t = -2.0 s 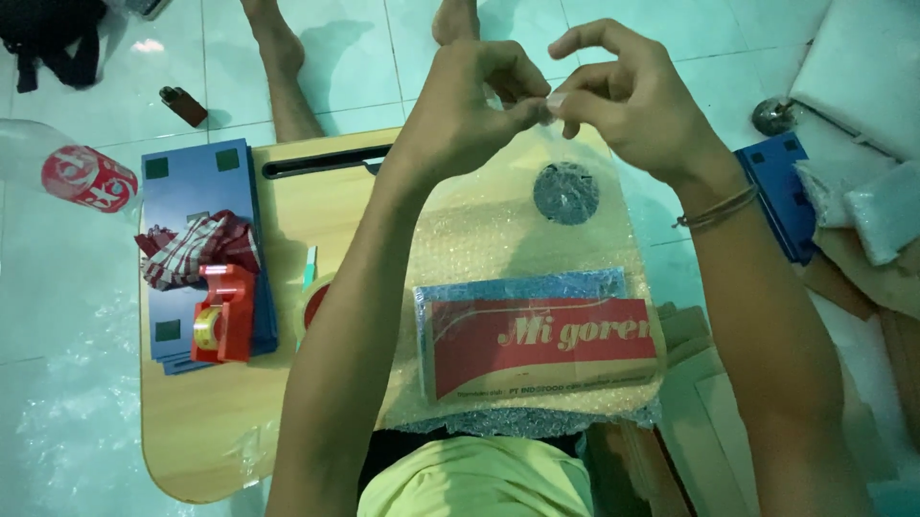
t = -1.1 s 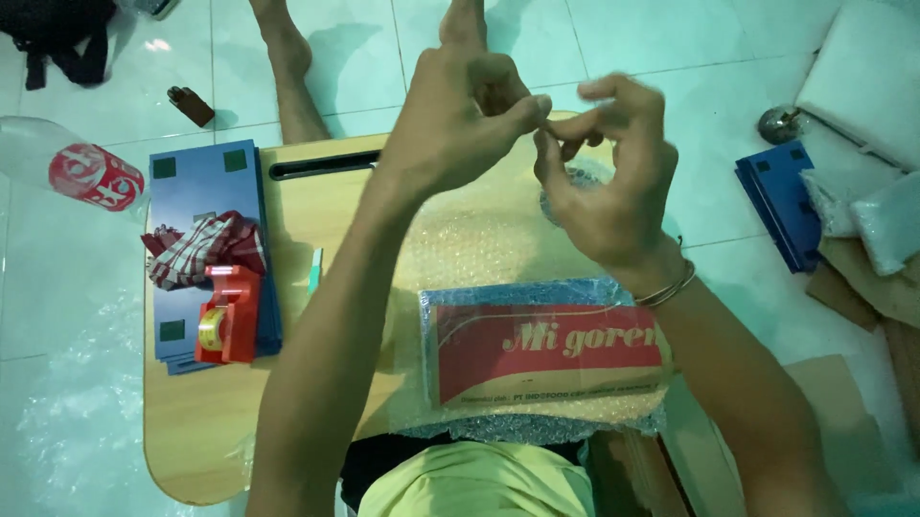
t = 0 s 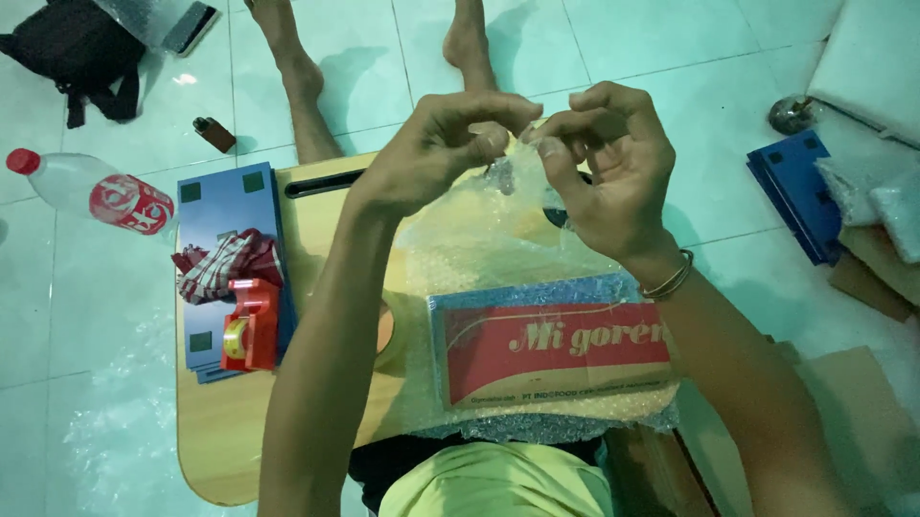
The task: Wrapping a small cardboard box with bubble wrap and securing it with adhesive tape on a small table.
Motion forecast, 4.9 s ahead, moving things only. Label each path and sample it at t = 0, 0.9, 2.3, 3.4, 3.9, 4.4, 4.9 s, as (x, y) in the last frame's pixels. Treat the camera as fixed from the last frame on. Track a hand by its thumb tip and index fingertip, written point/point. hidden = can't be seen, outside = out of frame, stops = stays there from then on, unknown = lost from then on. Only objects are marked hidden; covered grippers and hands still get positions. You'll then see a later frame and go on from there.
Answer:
clear bubble wrap sheet: (510, 256) (519, 250) (529, 250) (537, 246) (533, 255) (542, 255) (546, 255)
left hand: (506, 160)/(533, 115) (435, 134)/(439, 125) (264, 420)/(237, 410) (260, 423)/(309, 381) (506, 154)/(532, 122) (537, 172)/(559, 110) (582, 164)/(584, 136)
right hand: (546, 151)/(578, 104) (579, 135)/(604, 89) (596, 80)/(584, 72) (605, 132)/(595, 119) (563, 147)/(562, 113) (617, 124)/(613, 123) (614, 153)/(633, 133)

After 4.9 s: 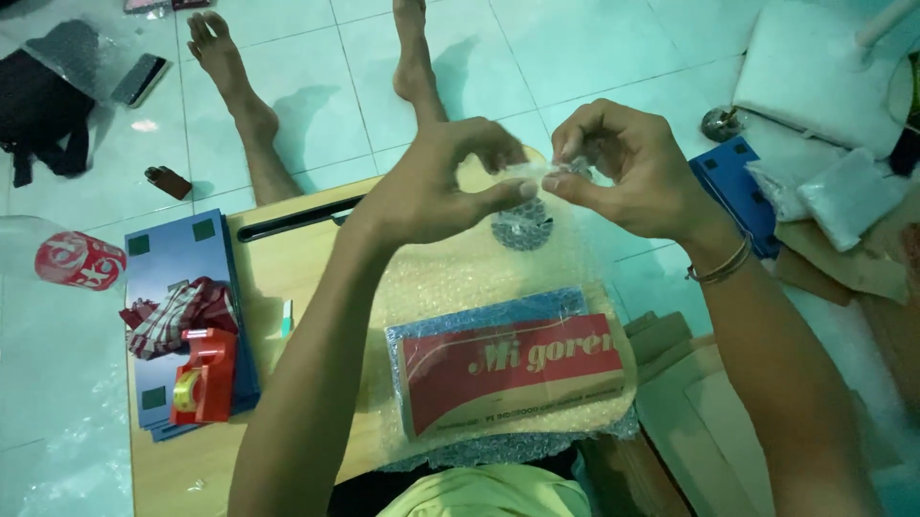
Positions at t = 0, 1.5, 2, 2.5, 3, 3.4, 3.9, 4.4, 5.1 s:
clear bubble wrap sheet: (500, 280) (497, 277) (513, 274) (530, 269) (542, 264) (515, 266) (505, 296) (478, 288) (503, 300)
left hand: (521, 192)/(522, 164) (527, 181)/(536, 164) (545, 174)/(515, 174) (547, 185)/(543, 175) (535, 173)/(528, 177) (514, 153)/(508, 145) (488, 230)/(475, 235) (520, 207)/(484, 236) (530, 264)/(569, 243)
right hand: (553, 178)/(568, 158) (548, 178)/(548, 172) (548, 166)/(559, 146) (558, 171)/(562, 162) (547, 189)/(550, 163) (550, 190)/(551, 159) (518, 231)/(532, 222) (526, 259)/(522, 256) (551, 269)/(564, 258)

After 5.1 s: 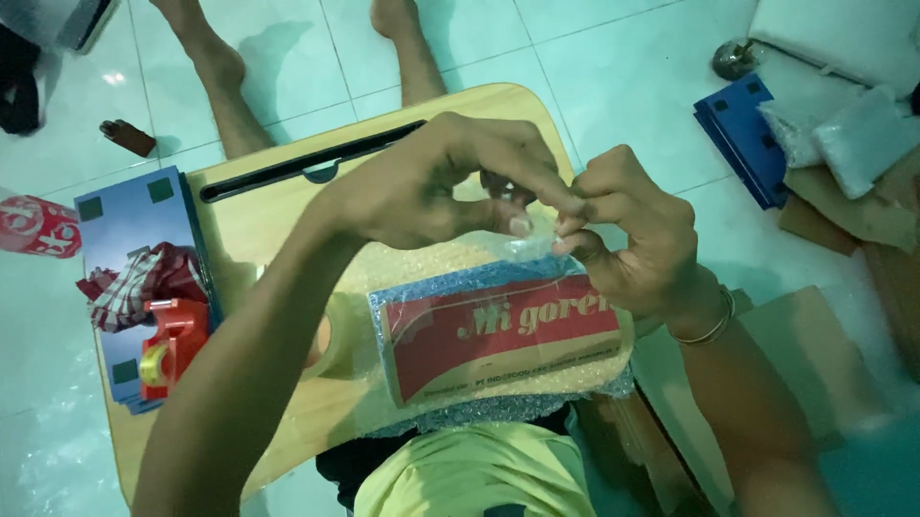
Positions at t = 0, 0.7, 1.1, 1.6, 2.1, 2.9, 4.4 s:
clear bubble wrap sheet: (496, 273) (499, 270) (501, 267) (502, 269) (501, 271) (507, 295) (477, 237)
left hand: (524, 235)/(568, 211) (543, 217)/(550, 214) (550, 192)/(552, 192) (531, 213)/(524, 204) (554, 205)/(563, 191) (573, 245)/(555, 125) (497, 47)/(469, 17)
right hand: (547, 239)/(561, 226) (553, 224)/(572, 215) (545, 199)/(564, 200) (545, 227)/(558, 222) (553, 227)/(576, 170) (595, 193)/(600, 180) (582, 131)/(583, 87)

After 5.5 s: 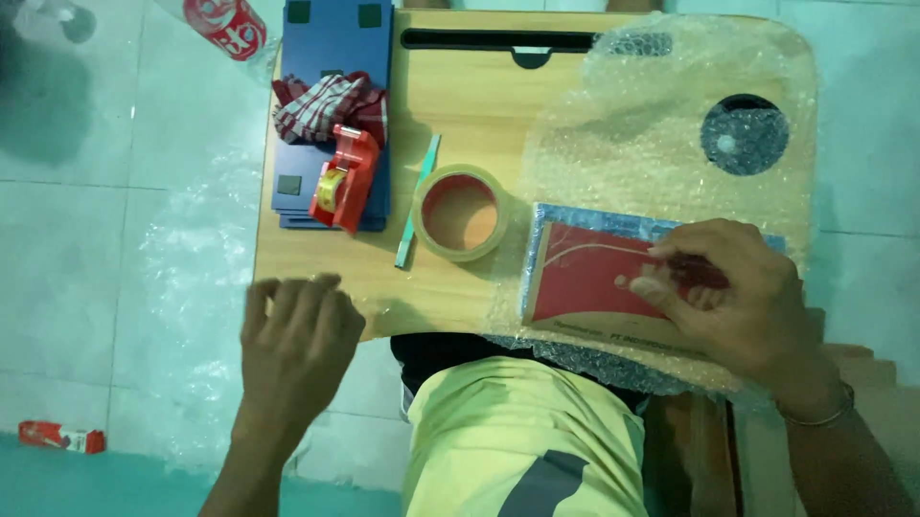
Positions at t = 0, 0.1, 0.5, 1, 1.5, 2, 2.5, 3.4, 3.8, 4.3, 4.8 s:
clear bubble wrap sheet: (661, 187) (661, 187) (661, 187) (656, 204) (679, 213) (689, 226) (716, 271) (773, 297) (741, 312) (717, 292) (731, 305)
left hand: (345, 301)/(338, 302) (362, 337)/(354, 322) (361, 369)/(364, 325) (567, 396)/(573, 363) (652, 196)/(625, 122) (619, 166)/(619, 134) (616, 223)/(602, 199) (658, 245)/(663, 158) (662, 271)/(675, 264) (678, 248)/(654, 268) (690, 255)/(693, 275)
right hand: (641, 293)/(659, 253) (646, 292)/(662, 254) (683, 253)/(710, 227) (670, 49)/(674, 55) (740, 168)/(788, 109) (736, 214)/(833, 80) (718, 227)/(745, 180) (777, 236)/(807, 188) (744, 293)/(763, 259) (673, 312)/(709, 261) (712, 285)/(730, 261)

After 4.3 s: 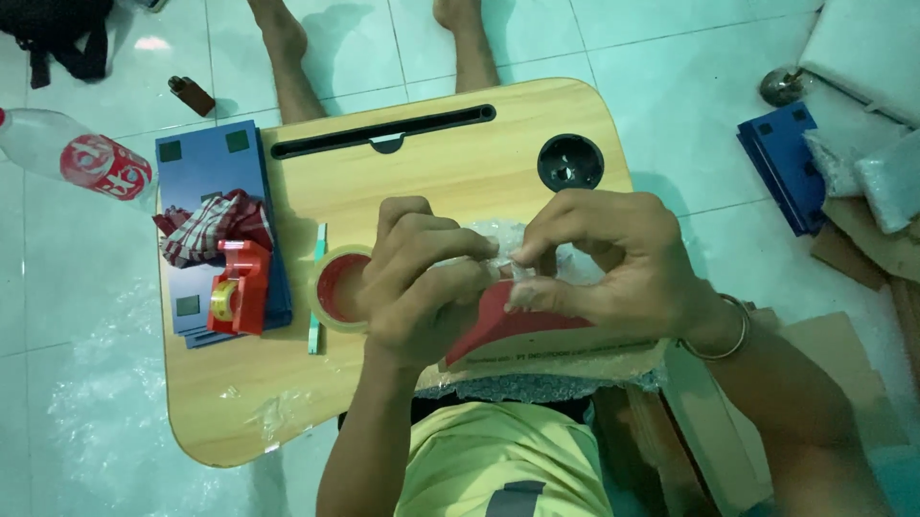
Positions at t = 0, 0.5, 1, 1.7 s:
clear bubble wrap sheet: (510, 280) (519, 287) (527, 284) (533, 289)
left hand: (500, 257)/(484, 277) (513, 260)/(515, 275) (515, 244)/(523, 239) (534, 255)/(547, 253)
right hand: (518, 308)/(524, 261) (531, 278)/(535, 256) (544, 239)/(546, 228) (570, 260)/(576, 245)

